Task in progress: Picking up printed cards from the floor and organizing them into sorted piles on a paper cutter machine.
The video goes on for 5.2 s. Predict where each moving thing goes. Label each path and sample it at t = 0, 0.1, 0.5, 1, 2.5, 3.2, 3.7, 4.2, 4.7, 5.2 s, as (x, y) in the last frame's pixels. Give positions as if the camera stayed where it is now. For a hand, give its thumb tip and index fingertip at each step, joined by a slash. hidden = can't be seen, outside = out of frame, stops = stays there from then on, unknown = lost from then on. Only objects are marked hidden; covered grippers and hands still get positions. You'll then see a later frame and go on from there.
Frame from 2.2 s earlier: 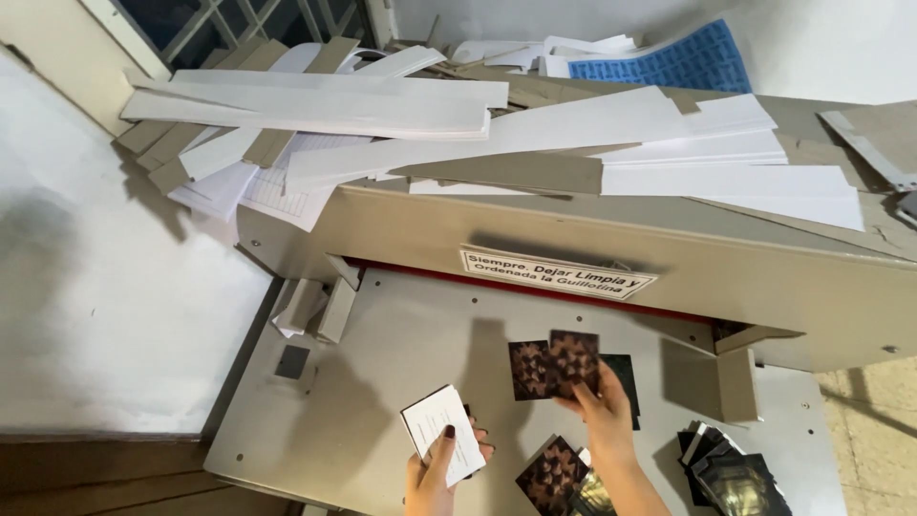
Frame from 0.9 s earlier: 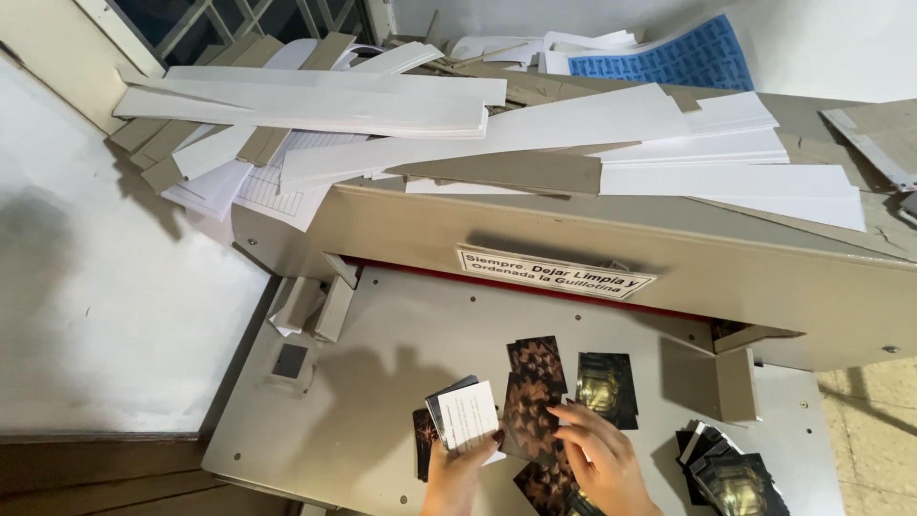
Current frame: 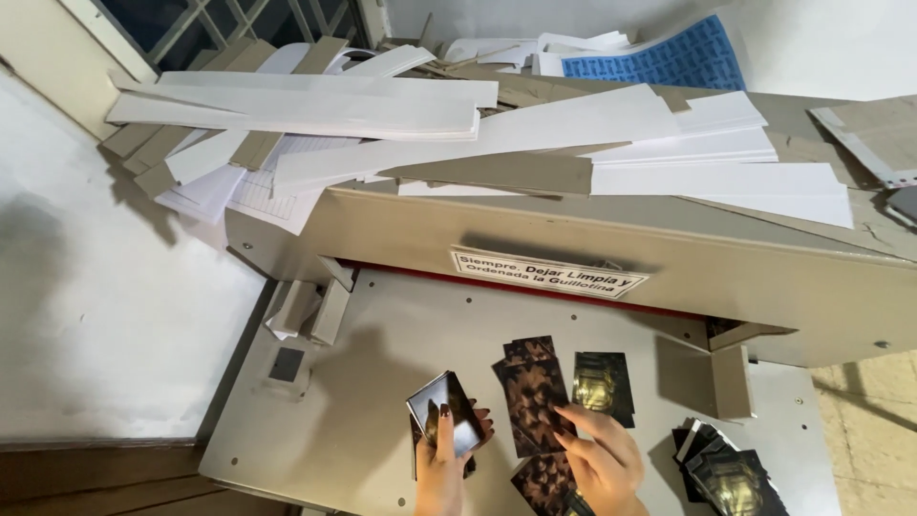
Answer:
stack of mixed printed cards: (444, 416) (448, 415) (459, 416) (498, 404) (490, 401) (449, 389) (500, 397) (497, 392) (523, 407) (486, 411)
green and gold card: (447, 413) (450, 414) (475, 423) (604, 384) stops
brown geometric card: hidden hidden hidden (508, 409) (521, 409) (536, 378) (534, 363) (534, 363) hidden hidden
brown geometric card: hidden hidden hidden hidden hidden hidden (545, 406) (585, 393) (553, 419) (551, 361)
left hand: (442, 415)/(447, 423) (443, 411)/(446, 418) (476, 419)/(469, 421) (509, 405)/(519, 405) (496, 402)/(501, 393) (463, 391)/(455, 376) (496, 398)/(496, 390) (508, 401)/(507, 401) (530, 415)/(531, 403) (482, 417)/(474, 411)
right hand: (561, 428)/(564, 442) (560, 433)/(564, 442) (544, 431)/(531, 414) (610, 396)/(639, 366) (539, 397)/(540, 382) (556, 369)/(562, 357) (548, 395)/(546, 382) (589, 418)/(591, 435) (590, 450)/(587, 402) (567, 366)/(570, 341)

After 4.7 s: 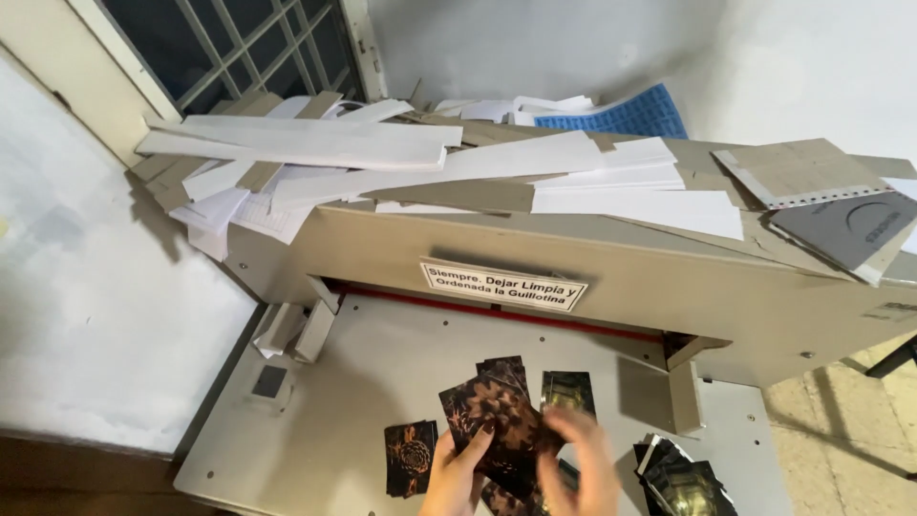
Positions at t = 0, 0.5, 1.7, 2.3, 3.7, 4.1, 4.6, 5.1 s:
stack of mixed printed cards: (484, 417) (453, 428) (431, 410) (446, 408) (420, 428) (388, 420) (374, 409) (388, 407)
brown geometric card: (509, 424) (517, 381) (497, 380) (497, 380) (497, 380) hidden hidden hidden
black card with orange emblem: hidden hidden hidden hidden (451, 416) (474, 392) (439, 377) (441, 390)
left hand: (489, 423)/(493, 414) (449, 433)/(442, 428) (428, 411)/(422, 403) (423, 406)/(433, 393) (428, 439)/(426, 418) (410, 430)/(397, 417) (387, 417)/(381, 398) (408, 417)/(397, 406)
right hand: (542, 453)/(540, 407) (531, 385)/(535, 363) (480, 410)/(482, 393) (458, 415)/(462, 394) (465, 419)/(477, 388) (488, 394)/(496, 373) (460, 383)/(467, 385) (466, 394)/(467, 393)

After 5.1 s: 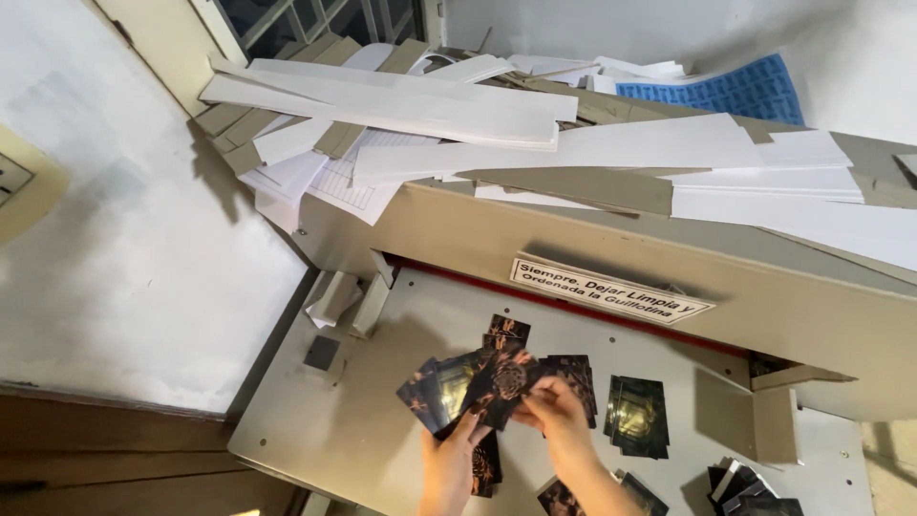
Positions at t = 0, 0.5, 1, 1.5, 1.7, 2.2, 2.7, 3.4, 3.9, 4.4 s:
stack of mixed printed cards: (449, 394) (454, 403) (544, 416) (565, 419) (569, 418) (559, 410) (554, 415) (532, 397) (513, 402) (476, 398)
black card with orange emblem: (507, 384) (511, 354) (511, 354) (511, 354) (511, 354) (511, 354) (511, 354) (511, 354) (511, 354) hidden
bunch of green and gold cards: hidden hidden (590, 430) (616, 442) (604, 447) (602, 436) (620, 443) (642, 417) stops
left hand: (471, 408)/(456, 394) (469, 410)/(449, 402) (540, 419)/(537, 399) (569, 424)/(557, 408) (570, 417)/(553, 425) (562, 414)/(528, 417) (576, 434)/(552, 403) (537, 415)/(532, 398) (509, 407)/(512, 414) (488, 409)/(486, 401)
right hand: (530, 390)/(531, 388) (524, 381)/(523, 364) (607, 424)/(605, 424) (637, 446)/(652, 436) (619, 447)/(631, 448) (631, 447)/(648, 446) (635, 449)/(657, 452) (561, 414)/(558, 403) (548, 414)/(553, 394) (557, 400)/(557, 396)

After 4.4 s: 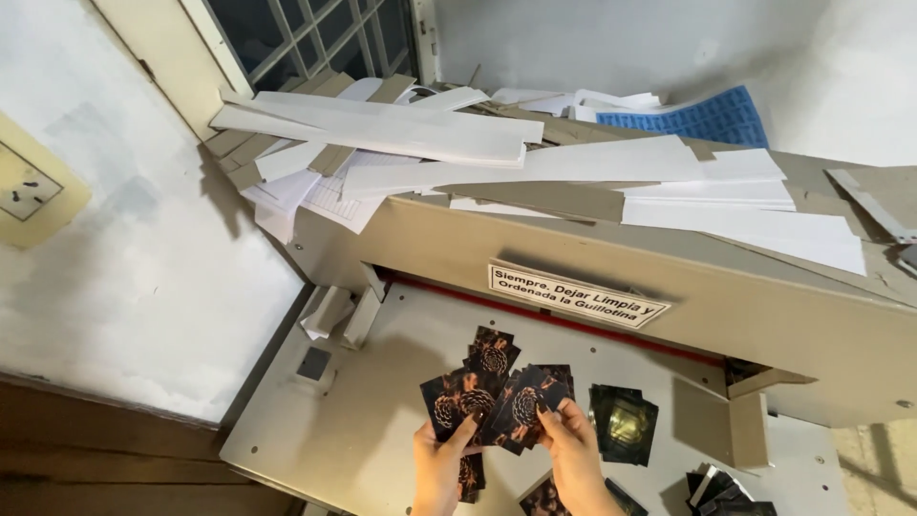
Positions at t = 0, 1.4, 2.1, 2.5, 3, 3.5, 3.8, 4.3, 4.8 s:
stack of dark patterned cards: (470, 474) (464, 446) (455, 433) (426, 424) (471, 418) (493, 420) (505, 429) (500, 428) (487, 412)
black card with orange emblem: hidden hidden (485, 412) (503, 372) (482, 354) stops
left hand: (472, 415)/(472, 409) (465, 460)/(463, 456) (475, 438)/(474, 421) (440, 425)/(428, 419) (473, 419)/(478, 426) (492, 419)/(485, 425) (510, 431)/(500, 435) (507, 427)/(496, 416) (501, 418)/(491, 413)
right hand: (541, 409)/(542, 405) (475, 454)/(488, 428) (502, 435)/(507, 402) (515, 397)/(521, 381) (516, 422)/(518, 429) (567, 426)/(575, 447) (558, 435)/(558, 410) (564, 424)/(582, 395) (544, 424)/(543, 413)

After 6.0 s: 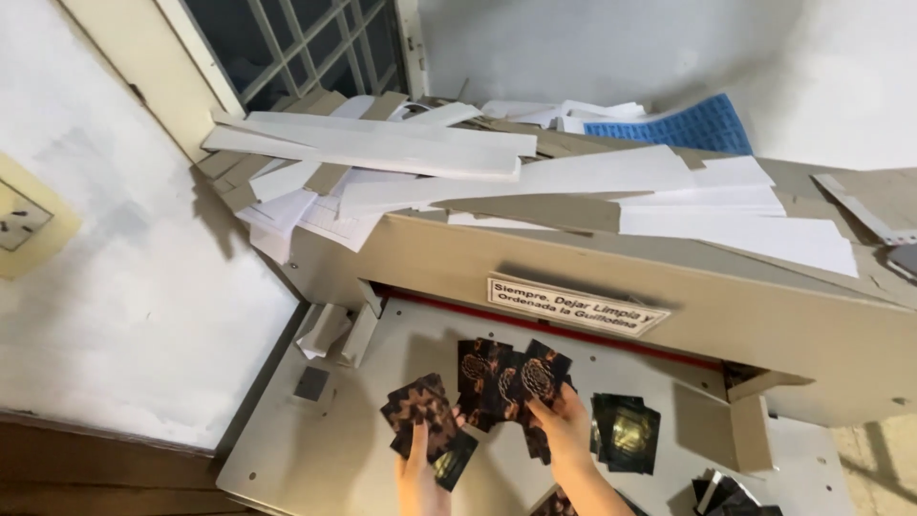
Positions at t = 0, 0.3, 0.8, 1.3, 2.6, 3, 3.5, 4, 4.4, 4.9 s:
stack of dark patterned cards: (427, 424) (426, 428) (479, 421) (486, 417) (475, 441) (476, 450) hidden hidden hidden hidden
stack of brown and green cards: (562, 506) (562, 506) (562, 506) (562, 506) (562, 506) (562, 506) (562, 506) outside outside outside
left hand: (429, 431)/(420, 410) (441, 422)/(433, 418) (486, 420)/(483, 426) (500, 416)/(487, 407) (464, 418)/(458, 430) (451, 413)/(480, 411) (548, 510)/(542, 472) outside/(553, 513) outside outside/(569, 498)
right hand: (530, 395)/(560, 384) (495, 412)/(506, 391) (537, 422)/(537, 420) (589, 424)/(593, 401) (519, 430)/(517, 436) (558, 455)/(586, 421) (630, 465)/(654, 437) outside outside outside/(626, 509)

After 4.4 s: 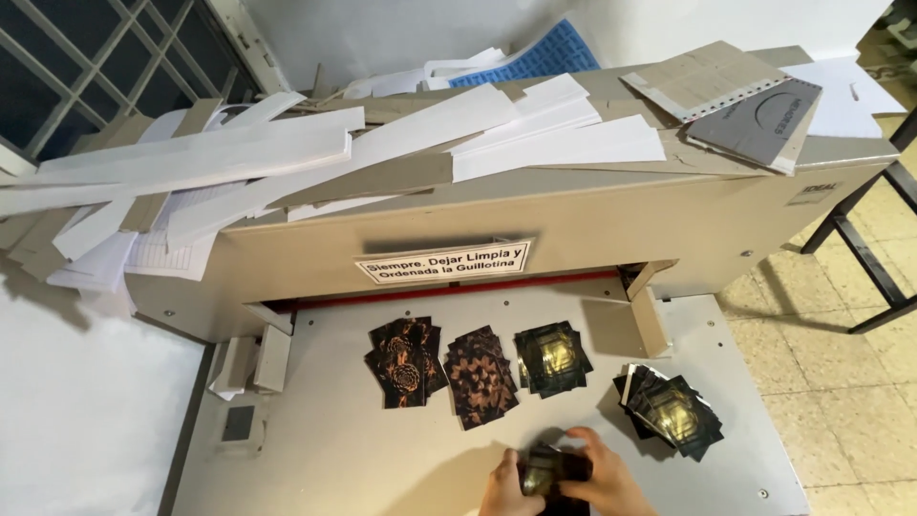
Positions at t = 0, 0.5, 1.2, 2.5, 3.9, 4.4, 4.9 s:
stack of brown and green cards: (550, 474) (553, 451) (468, 450) (403, 400) (471, 499) outside hidden
green and gold card with white text side: hidden hidden (544, 463) (544, 463) (535, 489) (557, 450) (550, 374)
left hand: (542, 499)/(524, 466) (535, 468)/(516, 434) (483, 419)/(474, 390) (456, 415)/(447, 400) (486, 511)/(500, 501) outside/(489, 490) unknown
right hand: (562, 493)/(561, 439) (564, 443)/(566, 425) (560, 370)/(588, 339) (475, 402)/(480, 395) outside/(529, 465) (570, 432)/(564, 427) (557, 366)/(545, 346)

